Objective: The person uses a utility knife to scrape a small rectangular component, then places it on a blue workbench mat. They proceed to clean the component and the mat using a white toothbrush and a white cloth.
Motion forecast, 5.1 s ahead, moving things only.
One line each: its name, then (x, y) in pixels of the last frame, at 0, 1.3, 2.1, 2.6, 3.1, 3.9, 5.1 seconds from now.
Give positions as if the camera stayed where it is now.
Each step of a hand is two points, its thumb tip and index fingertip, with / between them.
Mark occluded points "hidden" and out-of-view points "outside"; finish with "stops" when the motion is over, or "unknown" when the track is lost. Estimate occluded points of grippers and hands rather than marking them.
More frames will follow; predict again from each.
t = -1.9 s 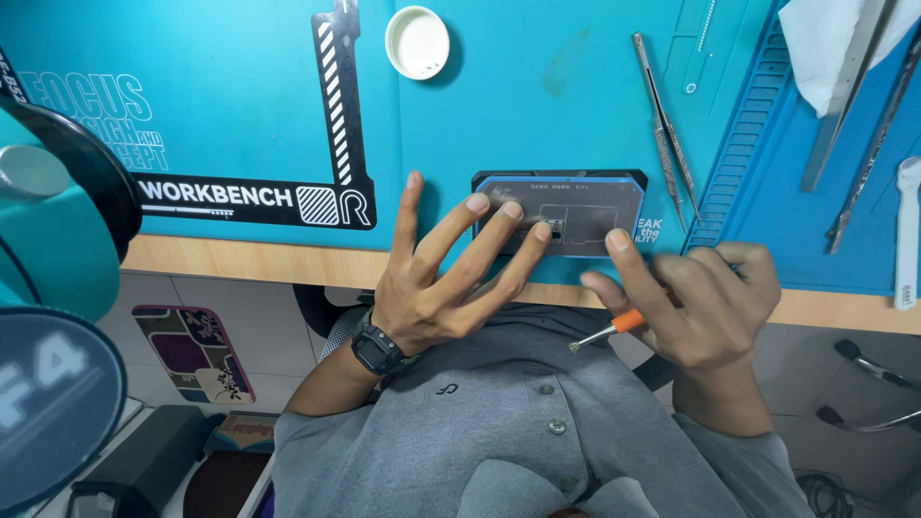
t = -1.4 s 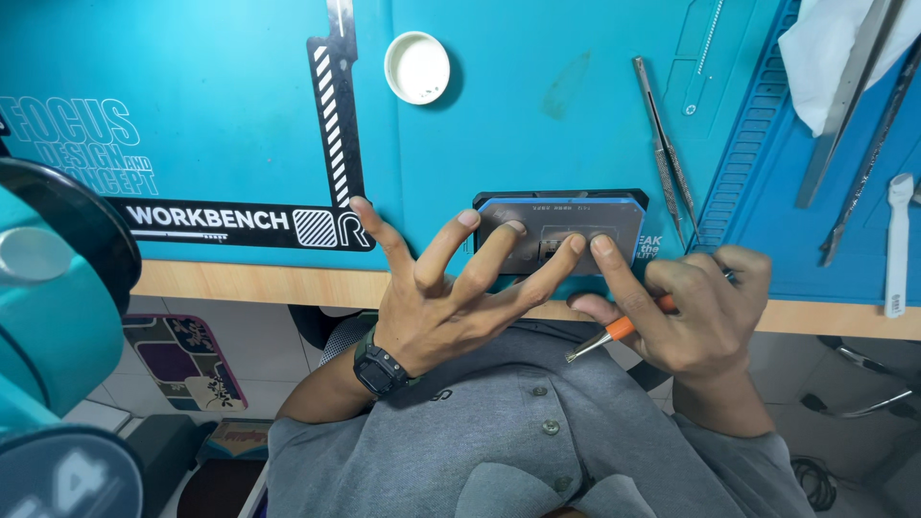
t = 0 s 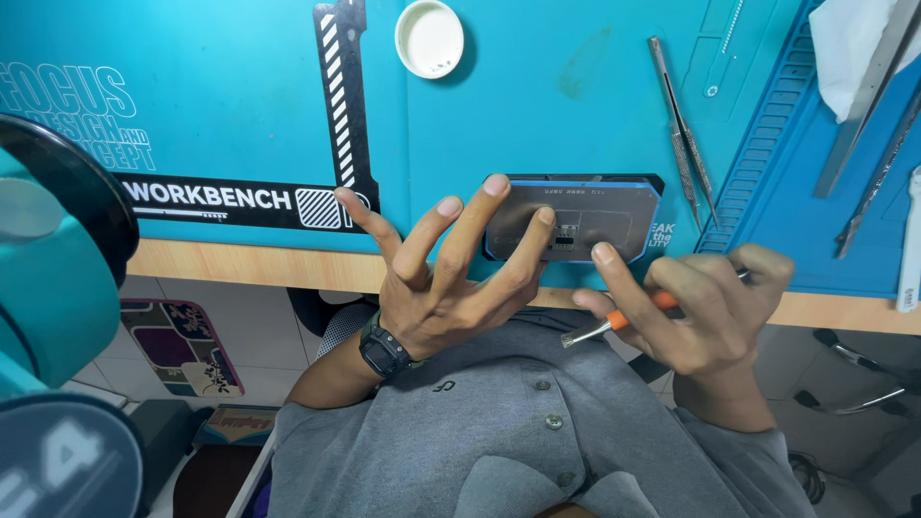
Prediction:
orange-handled utility knife: (651, 305) outside outside outside stops
white plastic spatula: (912, 242) (912, 242) (912, 242) (912, 242) (912, 242) (912, 242) outside
left hand: (547, 243)/(554, 217) (368, 289)/(363, 317) (412, 279)/(423, 318) (392, 284)/(396, 322) (402, 287)/(373, 321) outside/(595, 514) (556, 256)/(587, 204)
right hand: (578, 304)/(594, 255) outside outside outside outside (636, 514)/(626, 386) outside

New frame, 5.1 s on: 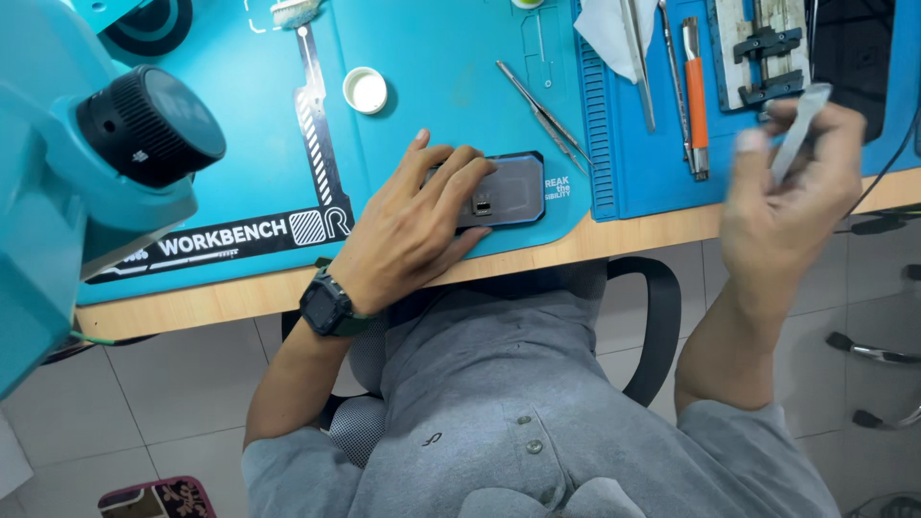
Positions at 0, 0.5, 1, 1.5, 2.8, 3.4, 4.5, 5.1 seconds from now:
black and blue reballing platform with metal stencil: (486, 190) (464, 199) stops
white plastic spatula: (796, 137) (682, 106) (622, 205) (570, 247) (572, 254) (617, 179) (483, 323) (573, 278)
left hand: (491, 222)/(489, 165) (474, 236)/(449, 153) (514, 256)/(494, 226) (485, 248)/(511, 233) (493, 302)/(503, 263) (337, 232)/(360, 165) (350, 254)/(306, 247) (390, 250)/(343, 220)
right hand: (763, 119)/(777, 111) (687, 110)/(661, 76) (620, 196)/(609, 172) (573, 233)/(552, 237) (585, 235)/(556, 245) (624, 177)/(615, 163) (461, 279)/(436, 277) (502, 259)/(500, 256)

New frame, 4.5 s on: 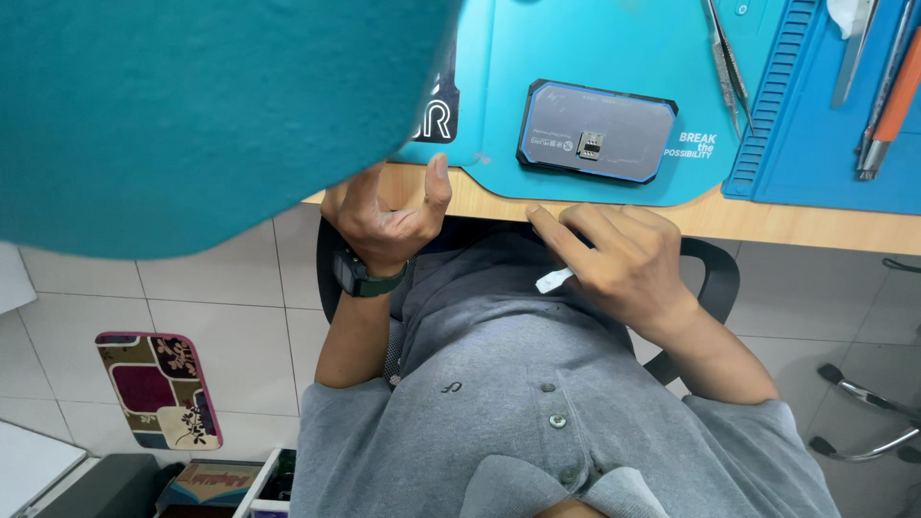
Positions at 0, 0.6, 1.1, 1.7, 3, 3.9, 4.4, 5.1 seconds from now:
black and blue reballing platform with metal stencil: (597, 131) (597, 131) (597, 131) (596, 139) (591, 154) (595, 153) stops
white plastic spatula: (568, 273) (697, 252) (757, 218) (826, 255) (704, 263) (644, 268) (629, 273) (623, 273)
left hand: (442, 159)/(399, 136) (500, 165)/(468, 113) (556, 183)/(525, 135) (592, 181)/(589, 78) (571, 183)/(598, 163) (577, 182)/(612, 162) stops
right hand: (560, 219)/(531, 210) (617, 210)/(618, 206) (721, 191)/(709, 191) (770, 199)/(747, 188) (687, 204)/(675, 183) (635, 217)/(628, 191) (626, 220)/(616, 187) (629, 216)/(617, 181)

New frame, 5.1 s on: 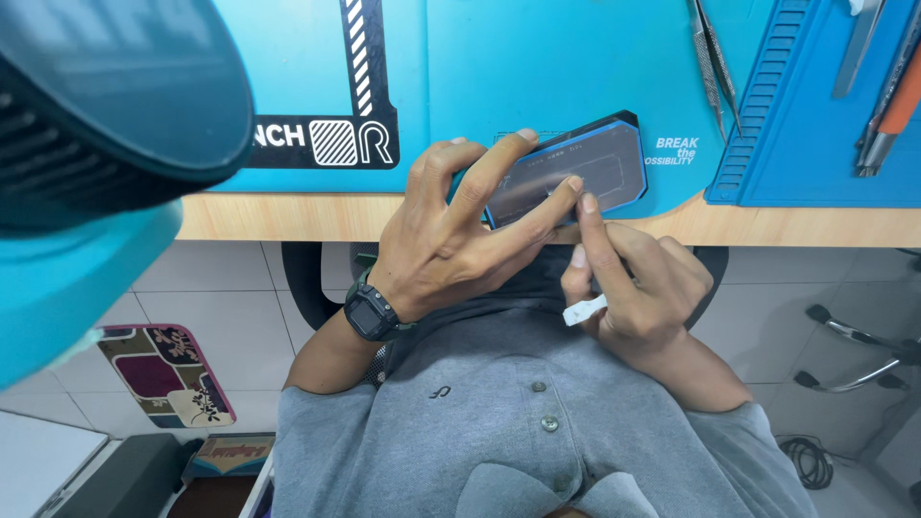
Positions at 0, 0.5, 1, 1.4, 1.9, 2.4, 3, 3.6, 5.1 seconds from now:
white plastic spatula: (594, 307) (606, 306) (605, 309) (609, 308) (599, 310) (604, 308) (609, 304) (608, 303) (617, 277)
left hand: (540, 207)/(574, 185) (547, 212)/(573, 185) (549, 214)/(572, 185) (546, 214)/(573, 185) (547, 214)/(572, 183) (549, 216)/(572, 183) (546, 217)/(574, 184) (548, 215)/(575, 183) (552, 222)/(543, 178)
right hand: (600, 241)/(586, 201) (600, 248)/(595, 200) (586, 254)/(581, 207) (596, 248)/(593, 201) (582, 259)/(589, 203) (588, 257)/(594, 201) (583, 262)/(582, 208) (577, 258)/(586, 197) (572, 247)/(575, 178)

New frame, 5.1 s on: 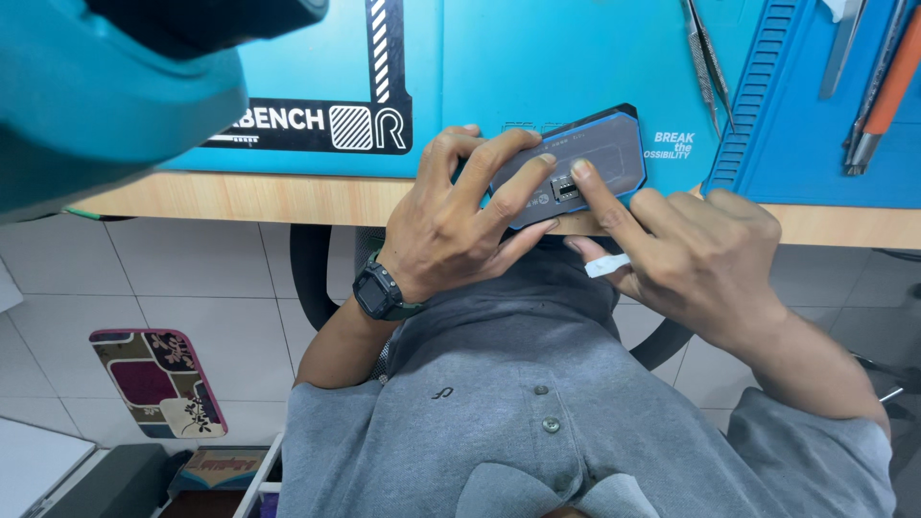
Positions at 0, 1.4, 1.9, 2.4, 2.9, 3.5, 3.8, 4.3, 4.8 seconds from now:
black and blue reballing platform with metal stencil: (564, 165) (575, 107) (565, 110) (575, 116) (586, 107) stops
white plastic spatula: (616, 263) (903, 217) (854, 175) (846, 193) (824, 225) (622, 201) (618, 221) (603, 207) (625, 224)
left hand: (554, 211)/(547, 162) (460, 91)/(605, 46) (615, 181)/(555, 29) (545, 210)/(586, 106) (570, 196)/(561, 161) (571, 202)/(539, 176) (565, 201)/(512, 180) (561, 205)/(517, 185) (564, 200)/(526, 185)
right hand: (573, 235)/(577, 168) (846, 154)/outside (864, 161)/outside (834, 181)/(875, 172) (805, 229)/(788, 175) (549, 241)/(559, 159) (543, 262)/(554, 177) (534, 251)/(548, 163) (555, 267)/(561, 182)

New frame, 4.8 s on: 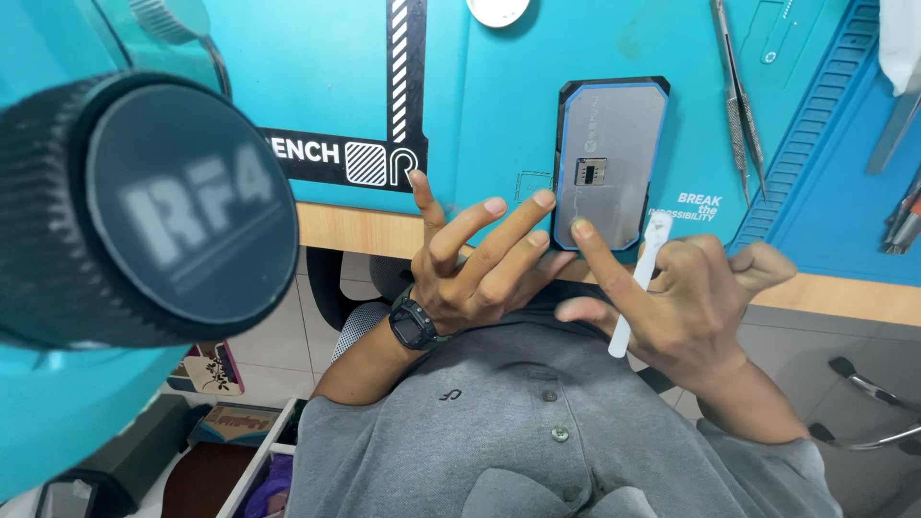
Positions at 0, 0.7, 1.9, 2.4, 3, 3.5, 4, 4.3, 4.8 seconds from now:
white plastic spatula: (639, 282) (637, 281) (621, 261) (734, 273) (899, 340) outside outside outside outside
long straight metal tweezers: (895, 122) (895, 122) (895, 122) (895, 122) (895, 122) (895, 122) (895, 122) outside outside
white cloth: (901, 43) (901, 43) (901, 43) (901, 43) (901, 43) (901, 43) (901, 43) outside outside
left hand: (577, 251)/(537, 240) (564, 245)/(550, 250) (575, 249)/(538, 226) (600, 252)/(571, 162) (647, 249)/(599, 121) (496, 186)/(506, 191) (661, 181)/(655, 157) (884, 25)/outside outside
right hand: (561, 317)/(577, 228) (561, 318)/(577, 233) (546, 298)/(573, 200) (647, 249)/(680, 240) (874, 289)/(900, 244) outside (911, 47)/outside outside outside

